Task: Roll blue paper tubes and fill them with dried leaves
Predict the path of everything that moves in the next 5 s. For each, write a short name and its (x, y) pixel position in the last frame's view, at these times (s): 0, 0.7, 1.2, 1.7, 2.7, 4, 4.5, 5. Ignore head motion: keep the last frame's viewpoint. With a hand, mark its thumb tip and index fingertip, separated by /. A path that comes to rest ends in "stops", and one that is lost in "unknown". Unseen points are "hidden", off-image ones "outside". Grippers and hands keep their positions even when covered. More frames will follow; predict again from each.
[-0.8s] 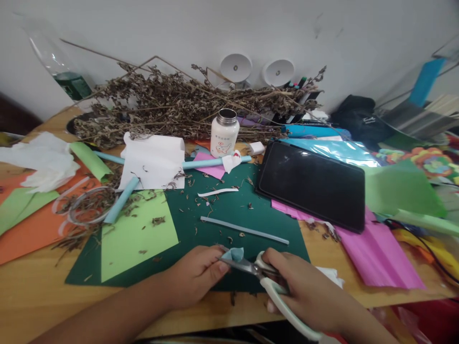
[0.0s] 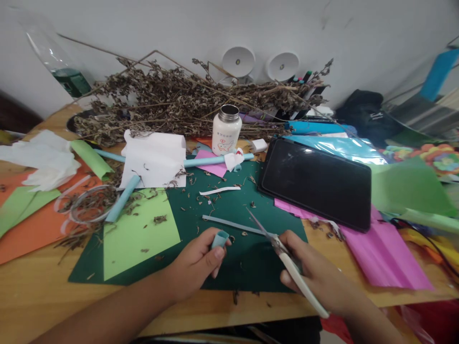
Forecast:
short blue paper tube: (219, 240) (221, 244) (218, 245) (221, 245) (223, 246) (219, 248) (224, 249) (220, 247)
white-handled scissors: (278, 245) (261, 260) (259, 260) (260, 261) (263, 259) (259, 259) (258, 256) (270, 238)
left hand: (221, 246)/(226, 249) (223, 253)/(223, 263) (223, 248)/(222, 260) (224, 251)/(220, 263) (226, 251)/(222, 265) (224, 251)/(221, 266) (227, 253)/(223, 269) (226, 251)/(223, 258)
right hand: (279, 270)/(284, 261) (267, 283)/(273, 272) (267, 276)/(269, 273) (265, 287)/(272, 272) (269, 282)/(275, 273) (262, 283)/(270, 270) (257, 280)/(268, 267) (269, 257)/(277, 251)

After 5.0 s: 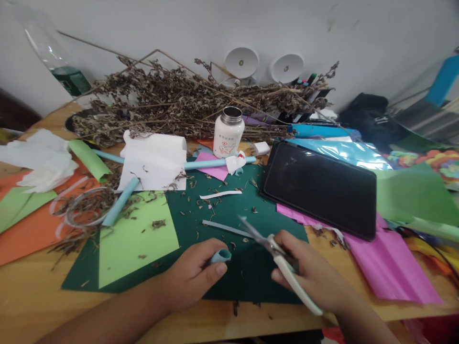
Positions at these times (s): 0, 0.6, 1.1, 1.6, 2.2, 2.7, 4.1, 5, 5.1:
short blue paper tube: (221, 256) (219, 267) (200, 261) (208, 238) (179, 212) (217, 279) (193, 227) (253, 289) (258, 306)
white-handled scissors: (273, 247) (267, 219) (266, 224) (259, 245) (270, 205) (257, 188) stops
left hand: (227, 261)/(224, 268) (215, 281)/(232, 262) (220, 283)/(212, 262) (220, 246)/(218, 240) (196, 210)/(191, 214) (224, 285)/(223, 283) (200, 225)/(198, 216) (273, 293)/(279, 280) (269, 335)/(273, 311)
right hand: (271, 267)/(280, 261) (276, 231)/(277, 215) (278, 232)/(274, 215) (270, 250)/(264, 233) (276, 214)/(279, 203) (264, 197)/(266, 188) (250, 237)/(249, 241) (279, 198)/(276, 205) (272, 206)/(271, 212)

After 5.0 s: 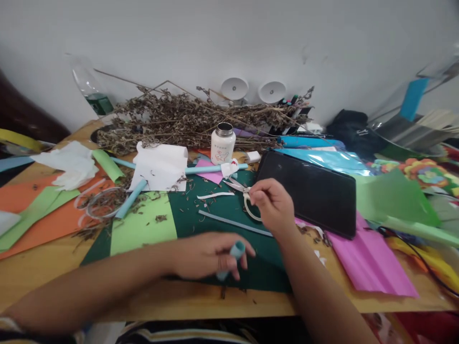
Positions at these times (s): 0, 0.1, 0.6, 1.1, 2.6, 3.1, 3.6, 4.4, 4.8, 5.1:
short blue paper tube: (231, 260) (235, 274) (225, 246) (221, 241) (227, 253) (228, 259) (218, 282) (221, 247) (226, 255) (227, 253)
small dried leaf clump: (161, 218) (161, 218) (161, 218) (161, 218) (161, 218) (161, 218) (162, 218) (218, 241) (218, 251) (221, 250)
left hand: (242, 258)/(254, 257) (238, 287)/(249, 282) (228, 254)/(233, 249) (226, 247)/(230, 244) (229, 269)/(231, 258) (230, 273)/(235, 258) (216, 298)/(223, 284) (226, 255)/(230, 250) (231, 261)/(232, 257) (230, 258)/(230, 258)
right hand: (253, 191)/(251, 196) (248, 198)/(247, 202) (233, 224)/(234, 228) (221, 245)/(221, 239) (230, 247)/(227, 251) (242, 246)/(226, 244) (164, 216)/(163, 219) (229, 245)/(222, 243) (226, 251)/(220, 252) (226, 252)/(227, 255)

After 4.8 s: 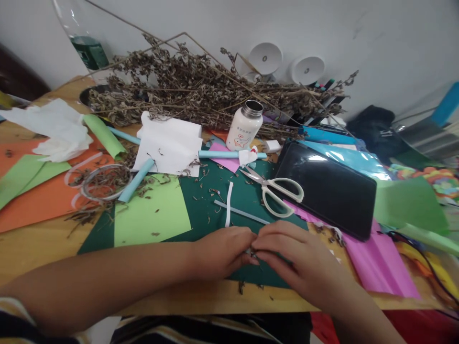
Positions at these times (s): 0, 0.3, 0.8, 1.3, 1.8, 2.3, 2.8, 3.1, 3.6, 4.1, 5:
short blue paper tube: (252, 252) (253, 251) (253, 246) (250, 244) (252, 247) (250, 246) (252, 244) (250, 236) (247, 238) (246, 235) hidden
left hand: (260, 261)/(256, 255) (259, 258)/(255, 256) (259, 256)/(259, 250) (258, 252)/(257, 249) (260, 257)/(262, 248) (259, 255)/(258, 249) (259, 253)/(256, 249) (257, 247)/(255, 242) (258, 247)/(258, 245) (258, 245)/(260, 238) (272, 237)/(264, 215)
right hand: (263, 253)/(254, 253) (259, 253)/(261, 257) (287, 271)/(282, 241) (258, 245)/(259, 248) (266, 272)/(261, 256) (272, 272)/(264, 258) (249, 179)/(249, 179) (259, 196)/(256, 198) (258, 255)/(257, 245) (260, 255)/(254, 247) (279, 201)/(276, 209)

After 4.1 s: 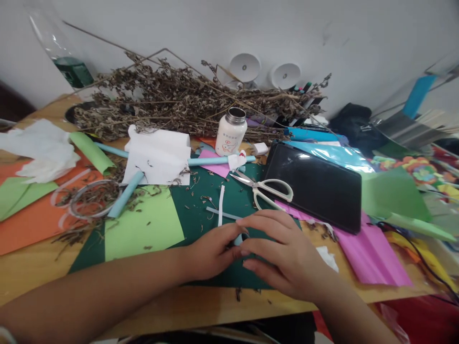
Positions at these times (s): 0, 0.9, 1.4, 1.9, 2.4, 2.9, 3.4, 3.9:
thin bent dried stem: (186, 64) (186, 64) (192, 56) (182, 50) (173, 44) hidden hidden hidden
left hand: (250, 250)/(252, 242) (262, 240)/(255, 219) (228, 82)/(224, 77) unknown
right hand: (249, 260)/(244, 252) (268, 203)/(267, 211) (275, 200)/(274, 208) (271, 202)/(271, 210) (267, 202)/(268, 209) (264, 210)/(269, 214) (267, 207)/(271, 210) (270, 203)/(272, 207)

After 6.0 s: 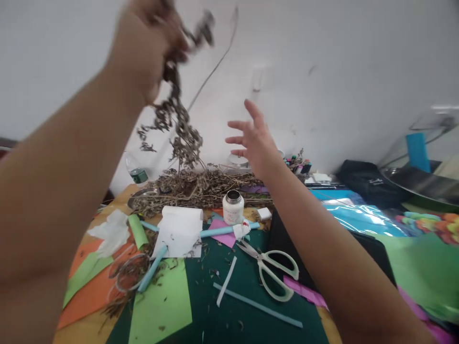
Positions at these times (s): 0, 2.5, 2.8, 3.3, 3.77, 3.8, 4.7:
leafy dried branch: hidden hidden outside outside (310, 176) (298, 179) outside
thin bent dried stem: hidden (252, 150) (214, 138) hidden hidden hidden hidden

